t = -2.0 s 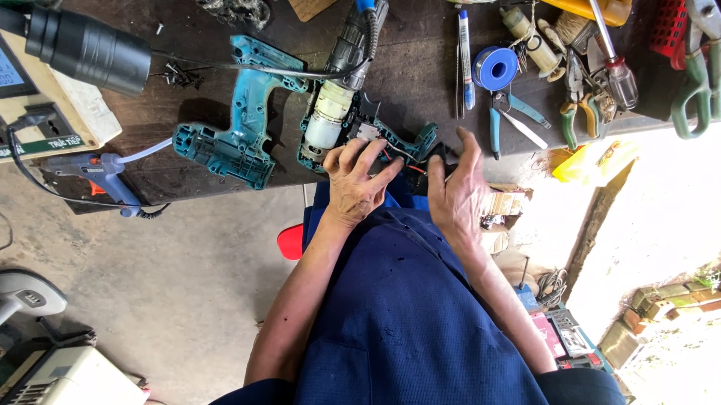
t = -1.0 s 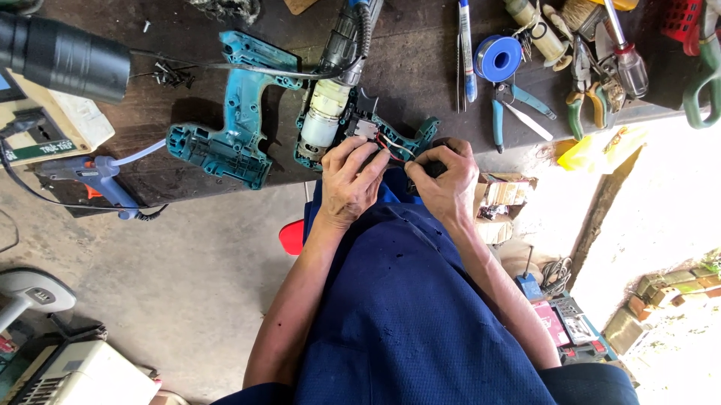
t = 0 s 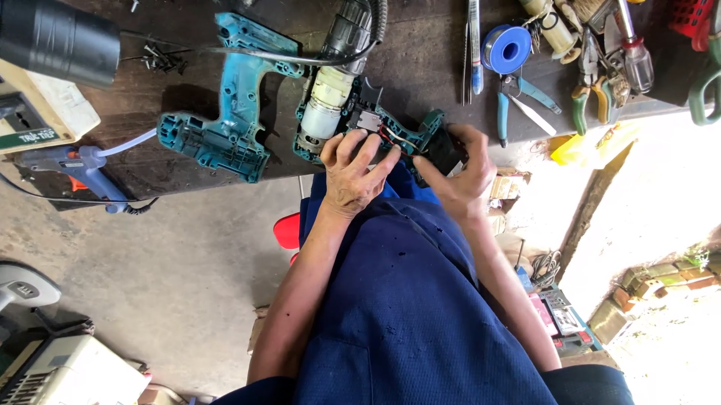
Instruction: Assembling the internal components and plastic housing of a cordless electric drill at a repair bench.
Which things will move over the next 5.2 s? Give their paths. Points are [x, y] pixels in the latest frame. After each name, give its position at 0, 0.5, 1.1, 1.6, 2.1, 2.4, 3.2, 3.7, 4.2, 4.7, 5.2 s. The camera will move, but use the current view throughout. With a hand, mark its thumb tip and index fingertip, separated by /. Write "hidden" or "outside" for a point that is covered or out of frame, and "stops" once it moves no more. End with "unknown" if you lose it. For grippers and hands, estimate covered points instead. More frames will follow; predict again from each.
right hand: [417, 160]/[459, 127] [449, 154]/[455, 136] [452, 153]/[454, 135] [455, 155]/[456, 134] [429, 182]/[470, 138] [435, 173]/[473, 142] [429, 186]/[490, 117] [457, 194]/[475, 173] [460, 128]/[448, 139] [438, 190]/[452, 147] [438, 181]/[449, 155]

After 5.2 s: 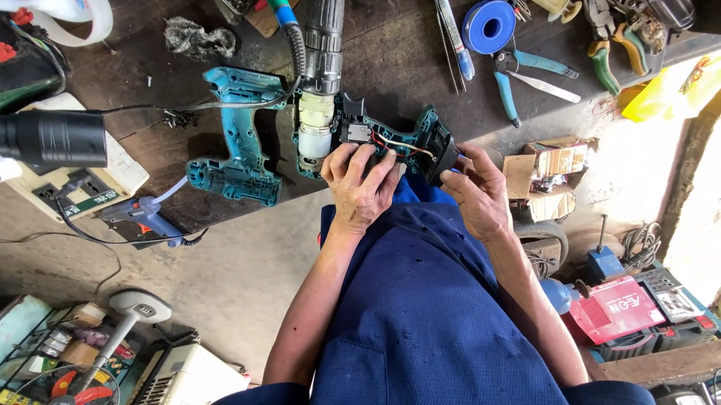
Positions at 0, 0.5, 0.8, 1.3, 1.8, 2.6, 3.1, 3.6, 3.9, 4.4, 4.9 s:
cordless drill body with motor and chuck: [322, 119] [320, 120] [317, 125] [316, 123] [312, 123] [310, 123] [302, 125] [274, 141] [280, 136] [280, 136] [303, 125]
teal plastic drill housing half: [239, 137] [239, 137] [239, 137] [239, 137] [239, 137] [239, 137] [239, 137] [252, 135] [255, 216] [345, 164] [353, 143]
black battery connector block: [442, 155] [443, 154] [442, 158] [440, 159] [437, 155] [441, 155] [425, 156] [405, 156] [423, 182] [442, 171] [433, 159]
left hand: [396, 162]/[394, 154] [395, 162]/[395, 155] [398, 166]/[396, 154] [407, 166]/[395, 152] [407, 165]/[393, 151] [361, 178]/[353, 164] [319, 161]/[292, 146] [275, 159]/[238, 153] [282, 255]/[260, 229] [242, 152]/[319, 163] [317, 169]/[285, 133]
right hand: [445, 176]/[453, 148] [447, 172]/[455, 141] [443, 170]/[474, 128] [422, 158]/[427, 147] [423, 152]/[426, 145] [425, 143]/[431, 136] [364, 127]/[389, 115] [389, 139]/[394, 125] [407, 188]/[414, 156] [394, 170]/[397, 168] [406, 178]/[424, 152]

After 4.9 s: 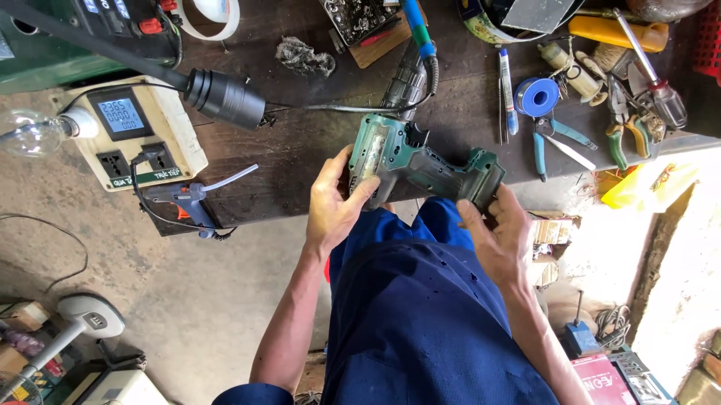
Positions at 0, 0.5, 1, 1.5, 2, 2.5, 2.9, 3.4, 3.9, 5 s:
cordless drill body with motor and chuck: [394, 137] [394, 136] [393, 135] [401, 135] [430, 125] [438, 125] [436, 126] [493, 108] [402, 135] [396, 123]
teal plastic drill housing half: [417, 164] [415, 162] [414, 162] [417, 157] [420, 143] [432, 138] [431, 139] [474, 139] [403, 152] [402, 151]
black battery connector block: [487, 188] [484, 190] [479, 193] [483, 192] [463, 194] [473, 188] [486, 187] [518, 176] [479, 202] hidden
left hand: [381, 181]/[354, 147] [390, 184]/[355, 143] [390, 185]/[357, 141] [398, 185]/[363, 138] [437, 191]/[465, 162] [440, 184]/[456, 165] [443, 186]/[455, 163] [419, 202]/[403, 169] [389, 162]/[368, 133] [396, 128]/[384, 110]
right hand: [458, 202]/[473, 183] [467, 198]/[485, 189] [453, 208]/[497, 168] [451, 219]/[505, 164] [473, 206]/[484, 187] [471, 209]/[485, 184] [484, 207]/[501, 185] [515, 175]/[531, 152] [413, 164]/[430, 167] [387, 130]/[396, 134]

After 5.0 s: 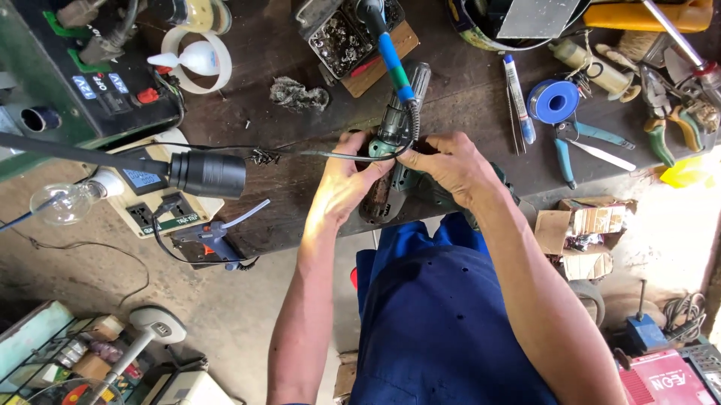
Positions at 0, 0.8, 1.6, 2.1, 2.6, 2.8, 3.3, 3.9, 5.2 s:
cordless drill body with motor and chuck: [392, 155] [396, 184] [482, 222] [484, 244] [486, 253] [486, 256] [480, 263] [489, 272] [465, 238]
teal plastic drill housing half: [406, 178] [411, 199] [464, 249] [469, 269] [474, 276] [474, 278] [468, 283] [477, 290] [450, 256]
left hand: [395, 156]/[383, 135] [415, 201]/[392, 168] [456, 269]/[436, 211] [464, 295]/[444, 233] [469, 291]/[457, 247] [465, 292]/[459, 266] [465, 296]/[449, 254] [477, 307]/[455, 261] [464, 276]/[444, 236]
right hand: [388, 157]/[400, 157] [395, 186]/[417, 184] [508, 248]/[495, 188] [511, 278]/[486, 217] [515, 287]/[486, 232] [512, 292]/[486, 235] [499, 291]/[484, 243] [507, 322]/[488, 253] [459, 269]/[469, 203]

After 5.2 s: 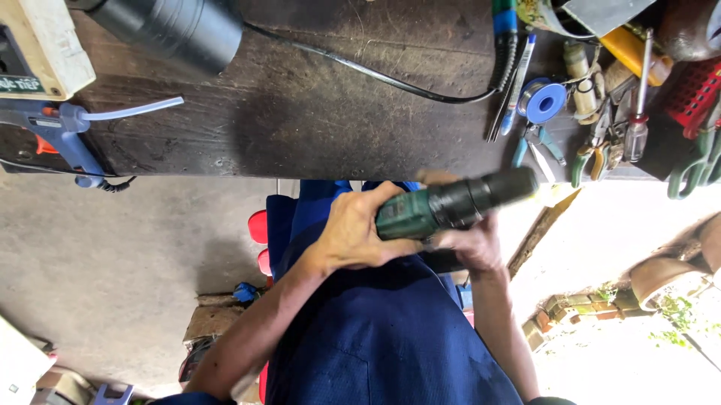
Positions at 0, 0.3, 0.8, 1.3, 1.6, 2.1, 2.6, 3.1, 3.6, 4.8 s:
cordless drill body with motor and chuck: [428, 209] [409, 194] [411, 212] [415, 214] [414, 220] [426, 246] [418, 238] [423, 247] [404, 222] [395, 138]
teal plastic drill housing half: [408, 225] [395, 211] [397, 226] [399, 229] [398, 234] [419, 261] [411, 252] [418, 260] [400, 235] [393, 158]
black battery connector block: hidden [442, 254] [424, 263] [410, 256] [414, 260] hidden hidden hidden hidden hidden
left hand: [420, 248]/[406, 203] [403, 233]/[380, 199] [395, 249]/[380, 207] [388, 251]/[380, 208] [388, 252]/[378, 212] [408, 273]/[392, 243] [406, 268]/[383, 233] [408, 275]/[391, 242] [397, 253]/[372, 217] [390, 194]/[368, 166]
right hand: [414, 240]/[439, 175] [455, 184]/[485, 145] [445, 209]/[440, 194] [474, 190]/[479, 200] [476, 208]/[474, 202] [446, 260]/[442, 231] [436, 210]/[432, 217] [448, 273]/[447, 245] [417, 194]/[415, 198] [421, 183]/[452, 159]

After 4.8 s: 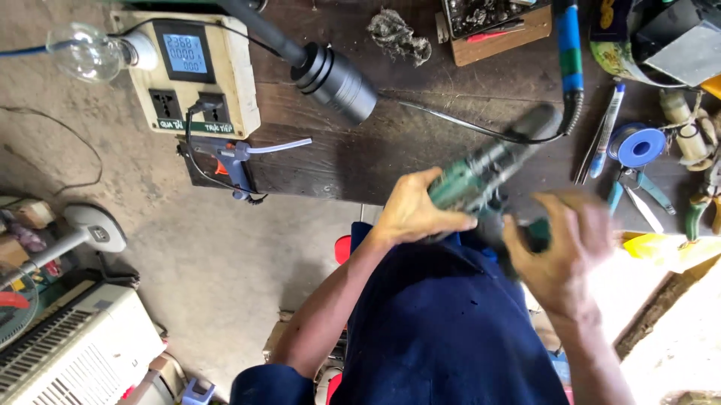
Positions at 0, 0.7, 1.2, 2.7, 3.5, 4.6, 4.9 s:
cordless drill body with motor and chuck: [479, 174] [471, 160] [471, 169] stops
left hand: [471, 223]/[451, 198] [461, 194]/[442, 168] [446, 214]/[434, 181] [371, 93]/[363, 69] [366, 162]/[376, 143] [425, 184]/[433, 179] [426, 194]/[429, 184]
right hand: [501, 216]/[534, 195] [475, 211]/[511, 189] [478, 213]/[512, 193] [488, 238]/[513, 228] [468, 261]/[480, 252] [525, 269]/[536, 268] [529, 268]/[538, 270]

